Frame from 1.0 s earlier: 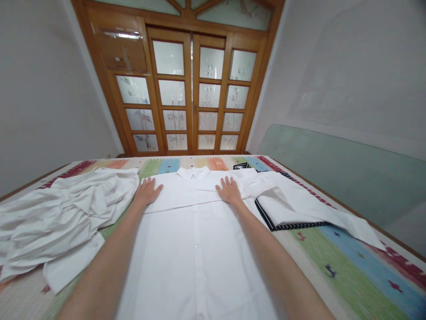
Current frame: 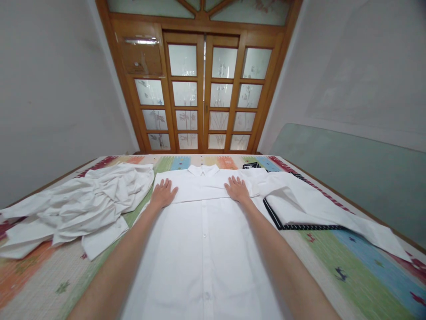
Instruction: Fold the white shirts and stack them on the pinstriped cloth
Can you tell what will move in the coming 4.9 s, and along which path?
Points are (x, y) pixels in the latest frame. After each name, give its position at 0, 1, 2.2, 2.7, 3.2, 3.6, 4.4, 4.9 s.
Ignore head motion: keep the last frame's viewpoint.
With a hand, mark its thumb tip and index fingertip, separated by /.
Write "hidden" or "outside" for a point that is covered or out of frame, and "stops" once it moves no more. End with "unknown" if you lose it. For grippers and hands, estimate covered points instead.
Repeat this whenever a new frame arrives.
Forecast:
left hand: (176, 188)/(170, 182) (179, 203)/(175, 208) (148, 201)/(148, 197) (145, 200)/(146, 196) (148, 202)/(150, 205) (157, 198)/(153, 199) (182, 186)/(176, 179) (174, 179)/(172, 176)

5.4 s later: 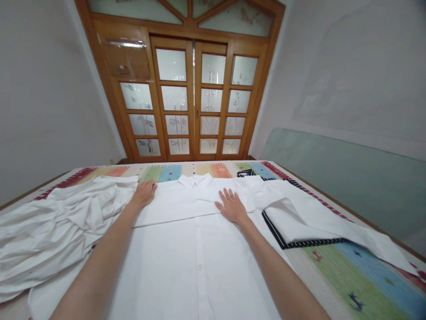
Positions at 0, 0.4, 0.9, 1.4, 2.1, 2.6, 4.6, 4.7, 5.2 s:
left hand: (155, 185)/(155, 188) (153, 184)/(150, 188) (151, 184)/(151, 188) (146, 184)/(149, 182) (205, 204)/(208, 195) (160, 197)/(160, 191) (153, 207)/(155, 203) stops

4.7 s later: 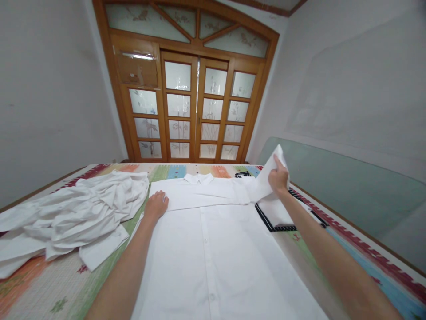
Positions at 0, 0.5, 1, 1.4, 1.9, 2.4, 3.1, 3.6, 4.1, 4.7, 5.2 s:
left hand: (165, 198)/(166, 195) (165, 198)/(165, 196) (165, 198)/(166, 195) (165, 195)/(167, 196) (163, 190)/(160, 187) (158, 194)/(160, 191) (157, 197)/(159, 199) (154, 198)/(155, 199) stops
right hand: (273, 170)/(276, 155) (208, 211)/(209, 191) (217, 184)/(228, 175) (194, 197)/(194, 179) (185, 210)/(183, 196) (200, 206)/(194, 206) (223, 195)/(225, 189) (224, 189)/(230, 184) (237, 180)/(233, 179) (235, 176)/(233, 176) (224, 178)/(225, 176)

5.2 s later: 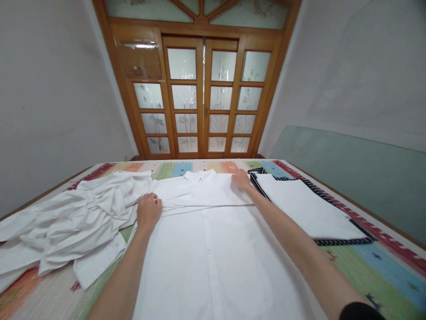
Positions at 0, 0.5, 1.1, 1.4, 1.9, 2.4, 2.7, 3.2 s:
left hand: (156, 200)/(157, 199) (161, 201)/(161, 196) (161, 199)/(157, 192) (160, 194)/(154, 188) (156, 192)/(154, 185) (172, 197)/(168, 190) stops
right hand: (234, 177)/(235, 174) (235, 188)/(250, 184) (235, 188)/(246, 184) (235, 188)/(245, 183) (232, 187)/(242, 181) (240, 175)/(238, 176) (245, 177)/(242, 178) (243, 174)/(242, 176)

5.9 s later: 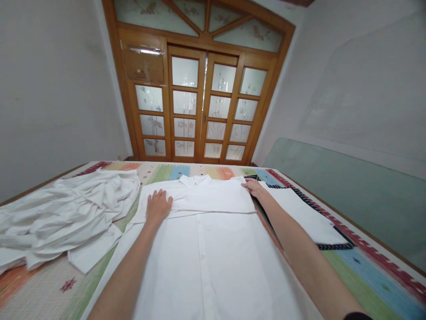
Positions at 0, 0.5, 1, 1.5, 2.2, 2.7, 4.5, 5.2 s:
right hand: (238, 184)/(239, 180) (238, 182)/(234, 177) (232, 186)/(232, 185) (236, 185)/(238, 183) (244, 178)/(242, 176) (228, 196)/(234, 190) (237, 184)/(236, 186) (243, 185)/(242, 179)

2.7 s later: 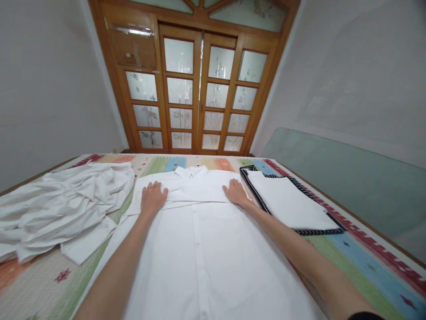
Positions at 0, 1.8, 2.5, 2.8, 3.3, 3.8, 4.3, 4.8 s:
left hand: (164, 190)/(160, 184) (164, 190)/(160, 186) (163, 190)/(160, 186) (163, 190)/(161, 187) (163, 190)/(161, 187) (164, 189)/(160, 187) (153, 185)/(152, 186) (146, 190)/(143, 191)
right hand: (225, 186)/(230, 181) (233, 174)/(232, 177) (239, 176)/(239, 170) (239, 172)/(240, 170) (240, 175)/(240, 169) (234, 176)/(234, 169) (230, 181)/(231, 175) (230, 181)/(231, 174)

